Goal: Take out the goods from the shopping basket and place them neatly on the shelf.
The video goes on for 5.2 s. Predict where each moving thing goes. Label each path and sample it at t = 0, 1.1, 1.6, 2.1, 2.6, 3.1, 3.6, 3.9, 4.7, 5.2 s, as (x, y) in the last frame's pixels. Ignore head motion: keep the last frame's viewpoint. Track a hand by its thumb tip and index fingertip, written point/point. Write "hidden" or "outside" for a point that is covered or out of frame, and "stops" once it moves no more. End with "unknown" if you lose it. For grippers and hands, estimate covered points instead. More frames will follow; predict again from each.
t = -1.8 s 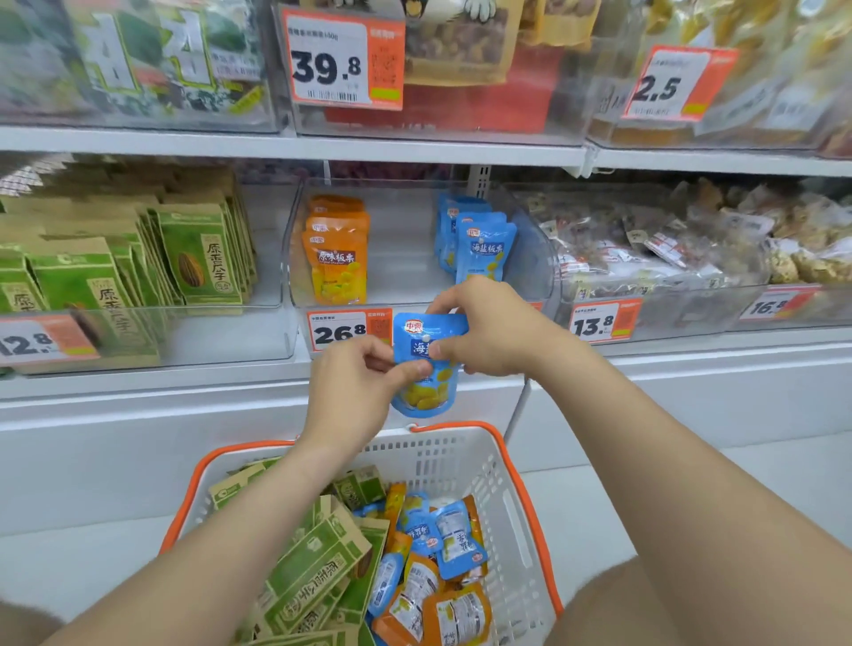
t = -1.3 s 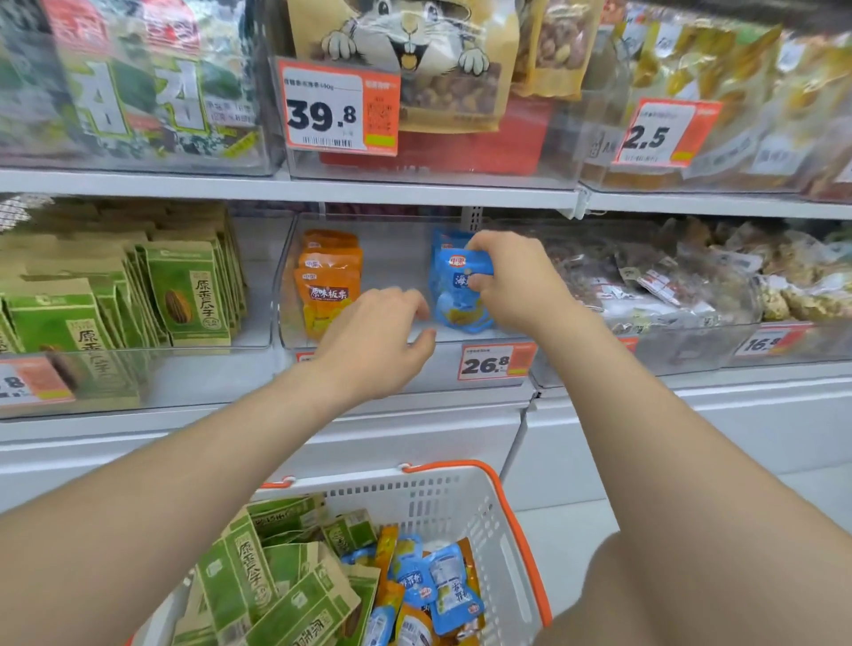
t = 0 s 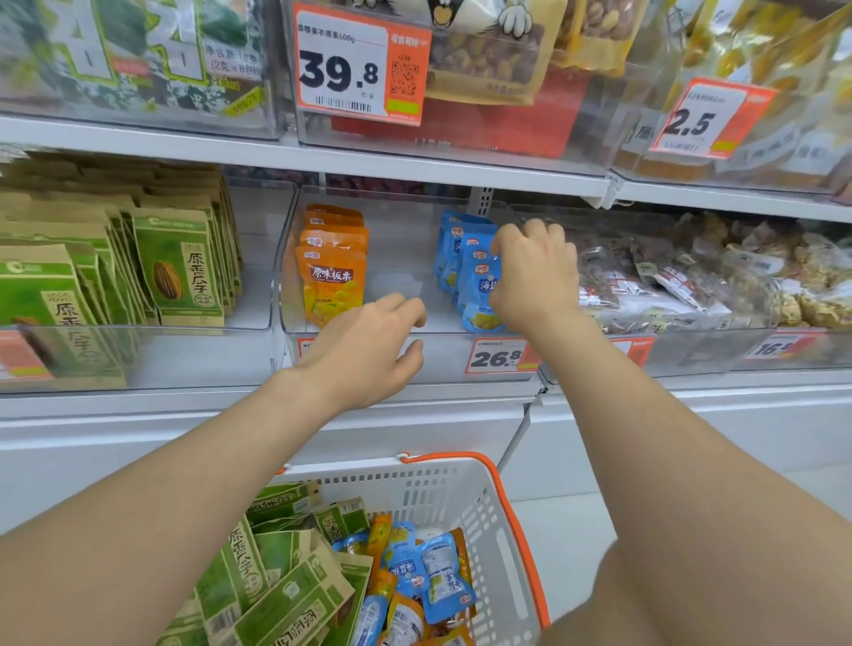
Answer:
green sunflower seed packet: hidden outside (270, 608) (289, 476) (258, 399) (139, 276) (164, 268) stops
left hand: (422, 337)/(421, 324) (249, 597)/(305, 561) (286, 547)/(273, 550) (276, 401)/(261, 442) (181, 308)/(216, 379) (53, 224)/(66, 260) (131, 295)/(54, 221) (127, 284)/(61, 221) (162, 361)/(136, 363) (165, 581)/(200, 543)
right hand: (512, 287)/(506, 254) (366, 518)/(351, 508) (366, 505)/(361, 503) (287, 487)/(305, 497) (277, 339)/(266, 350) (137, 244)/(157, 210) (166, 266)/(188, 245) (168, 265)/(182, 247) (198, 358)/(197, 358) (283, 481)/(276, 480)

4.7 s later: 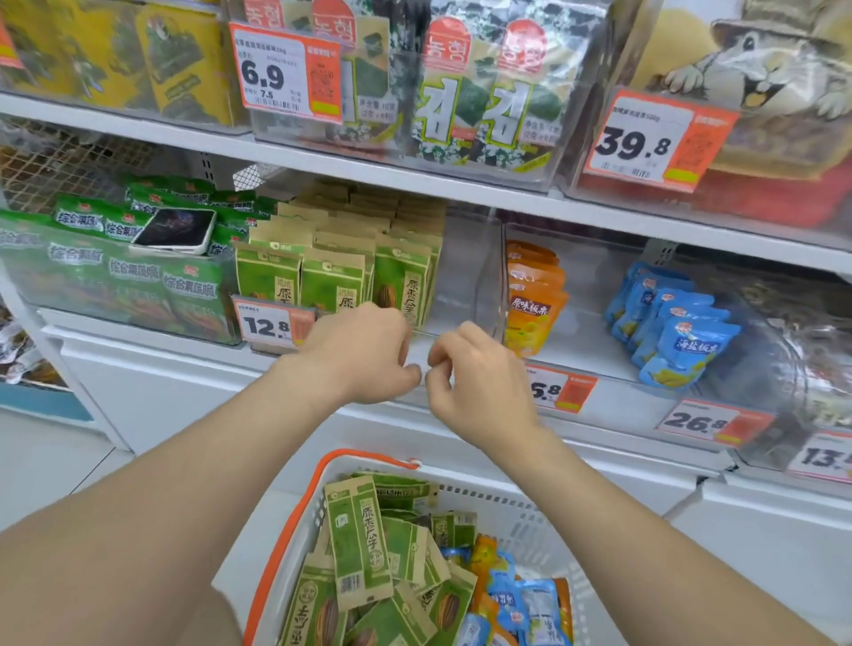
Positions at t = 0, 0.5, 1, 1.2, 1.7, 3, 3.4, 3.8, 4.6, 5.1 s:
green sunflower seed packet: (358, 539) (358, 539) (358, 539) (391, 547) (438, 440) (445, 350) (440, 302) (422, 259) (402, 289) (397, 297)
left hand: (415, 362)/(395, 360) (355, 544)/(377, 520) (366, 533)/(379, 516) (396, 554)/(386, 520) (426, 384)/(439, 451) (462, 372)/(465, 337) (437, 333)/(405, 287) (347, 331)/(339, 308) (352, 329)/(344, 328) (366, 417)/(331, 424)
right hand: (442, 366)/(438, 365) (467, 489)/(455, 485) (451, 500)/(437, 494) (458, 514)/(445, 488) (441, 471)/(445, 449) (476, 365)/(477, 366) (464, 320)/(463, 300) (434, 271)/(435, 266) (402, 301)/(428, 308) (415, 372)/(406, 367)

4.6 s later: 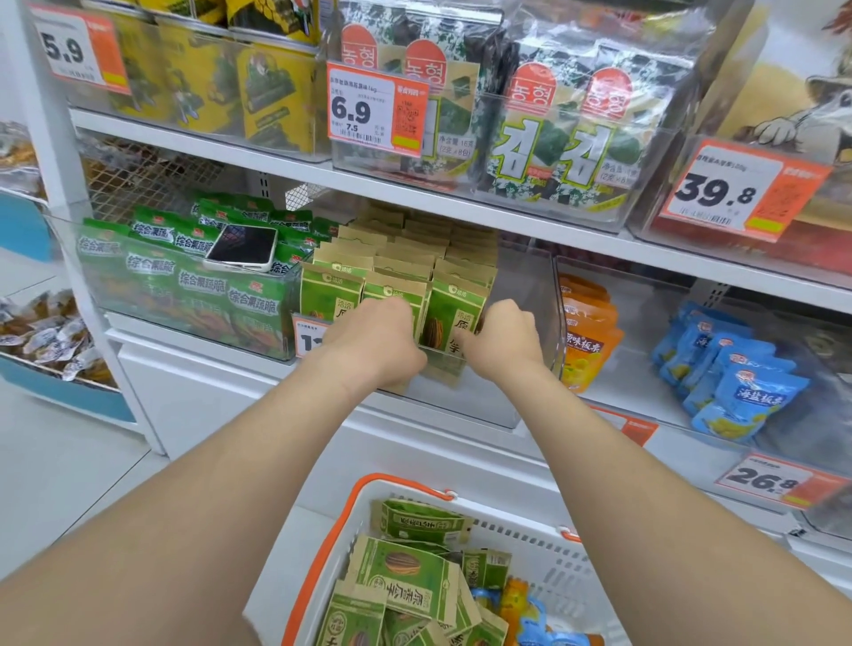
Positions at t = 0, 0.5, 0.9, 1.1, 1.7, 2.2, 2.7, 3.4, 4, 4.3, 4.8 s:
green sunflower seed packet: outside outside outside outside outside (474, 527) (492, 430) (462, 324) (448, 332) stops
left hand: (409, 352)/(402, 350) (418, 441)/(383, 445) (427, 639)/(401, 624) outside outside (434, 481)/(450, 483) (453, 358)/(442, 415) (420, 372)/(395, 339) (402, 379)/(392, 367) (406, 446)/(391, 448) (414, 559)/(408, 566)
right hand: (456, 326)/(482, 335) (472, 399)/(466, 394) (498, 598)/(477, 587) (501, 638)/(487, 622) (499, 626)/(469, 607) (478, 547)/(462, 494) (507, 431)/(497, 432) (479, 330)/(483, 329) (473, 334)/(489, 345) (461, 449)/(454, 444) (493, 540)/(475, 534)

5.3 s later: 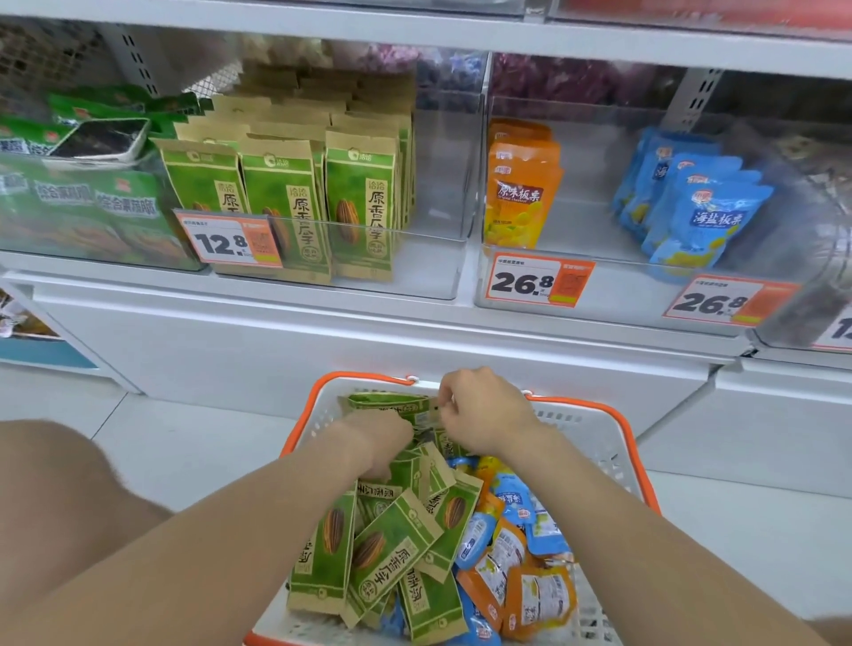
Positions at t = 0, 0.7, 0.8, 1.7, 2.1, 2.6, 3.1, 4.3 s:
green sunflower seed packet: (397, 474) (423, 341) (420, 316) (359, 218) stops
green sunflower seed packet: (324, 553) (324, 553) (324, 553) (324, 553) (324, 553) (324, 553) (324, 553) (396, 387)
left hand: (387, 475)/(390, 452) (413, 337)/(404, 323) (407, 309)/(404, 298) (273, 264)/(304, 228) (296, 269)/(306, 225) (358, 399)/(351, 400) (339, 487)/(361, 481) (422, 401)/(419, 386)
right hand: (454, 405)/(443, 404) (454, 307)/(451, 304) (443, 287)/(447, 274) (364, 194)/(390, 177) (356, 203)/(393, 177) (410, 373)/(399, 361) (424, 423)/(411, 418) (393, 349)/(423, 326)

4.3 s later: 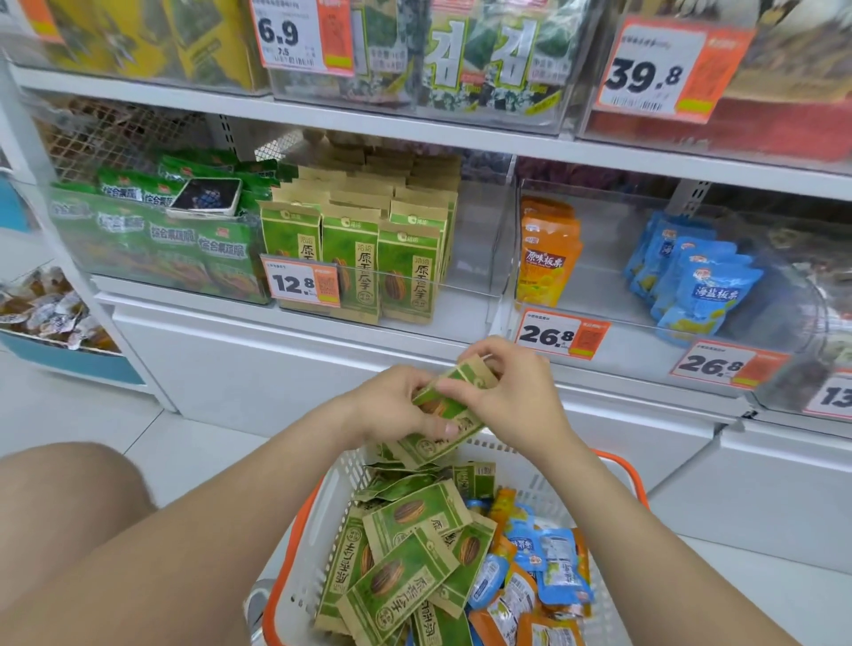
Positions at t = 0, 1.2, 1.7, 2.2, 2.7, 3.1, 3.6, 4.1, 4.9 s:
green sunflower seed packet: (442, 413) (422, 236) (407, 256) (404, 258) (404, 268) stops
blue chestnut pouch: (487, 581) (487, 581) (487, 581) (487, 581) (487, 581) (487, 581) (487, 581) (504, 491) (614, 335)
left hand: (456, 431)/(454, 417) (384, 284)/(380, 250) (389, 284)/(375, 253) (400, 308)/(373, 267) (426, 397)/(433, 394) (413, 505)/(437, 500) (434, 519)/(458, 515) (506, 522)/(499, 491) (601, 366)/(587, 331)
right hand: (436, 383)/(462, 365) (437, 241)/(447, 217) (408, 253)/(447, 258) (420, 276)/(432, 300) (480, 373)/(458, 370) (516, 502)/(517, 508) (496, 563)/(493, 537) (515, 480)/(519, 495) (617, 313)/(608, 305)

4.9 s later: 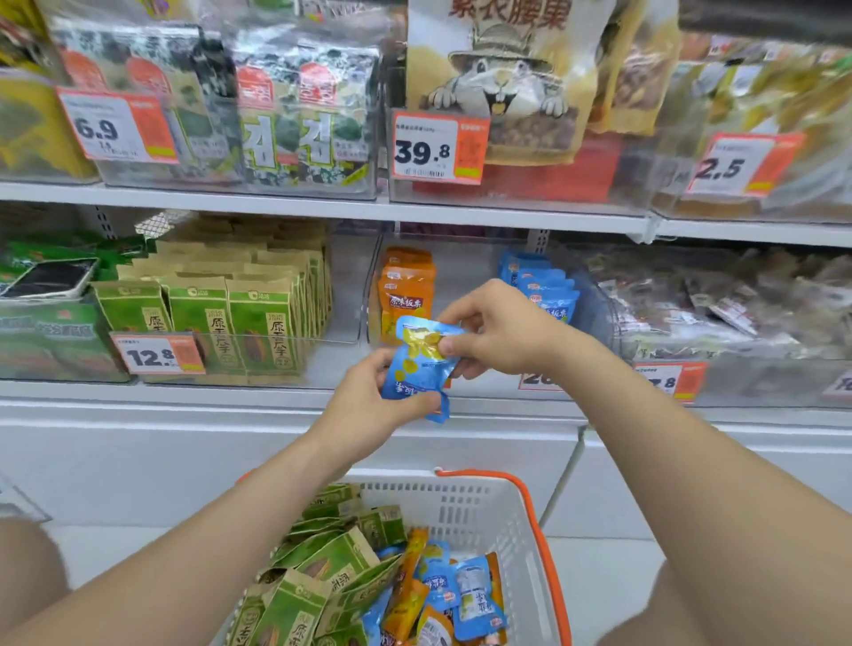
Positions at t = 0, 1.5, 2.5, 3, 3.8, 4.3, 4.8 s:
blue chestnut pouch: (419, 366) (559, 326) (559, 330) (557, 327) stops
left hand: (438, 394)/(427, 364) (559, 330)/(545, 306) (554, 329)/(537, 311) (543, 309)/(538, 312) (534, 296)/(516, 285) (463, 371)/(469, 367) (382, 634)/(379, 643)
right hand: (443, 345)/(438, 338) (620, 295)/(607, 280) (601, 311)/(589, 290) (602, 310)/(585, 290) (594, 312)/(575, 296) (497, 495)/(500, 481) (443, 585)/(455, 569)

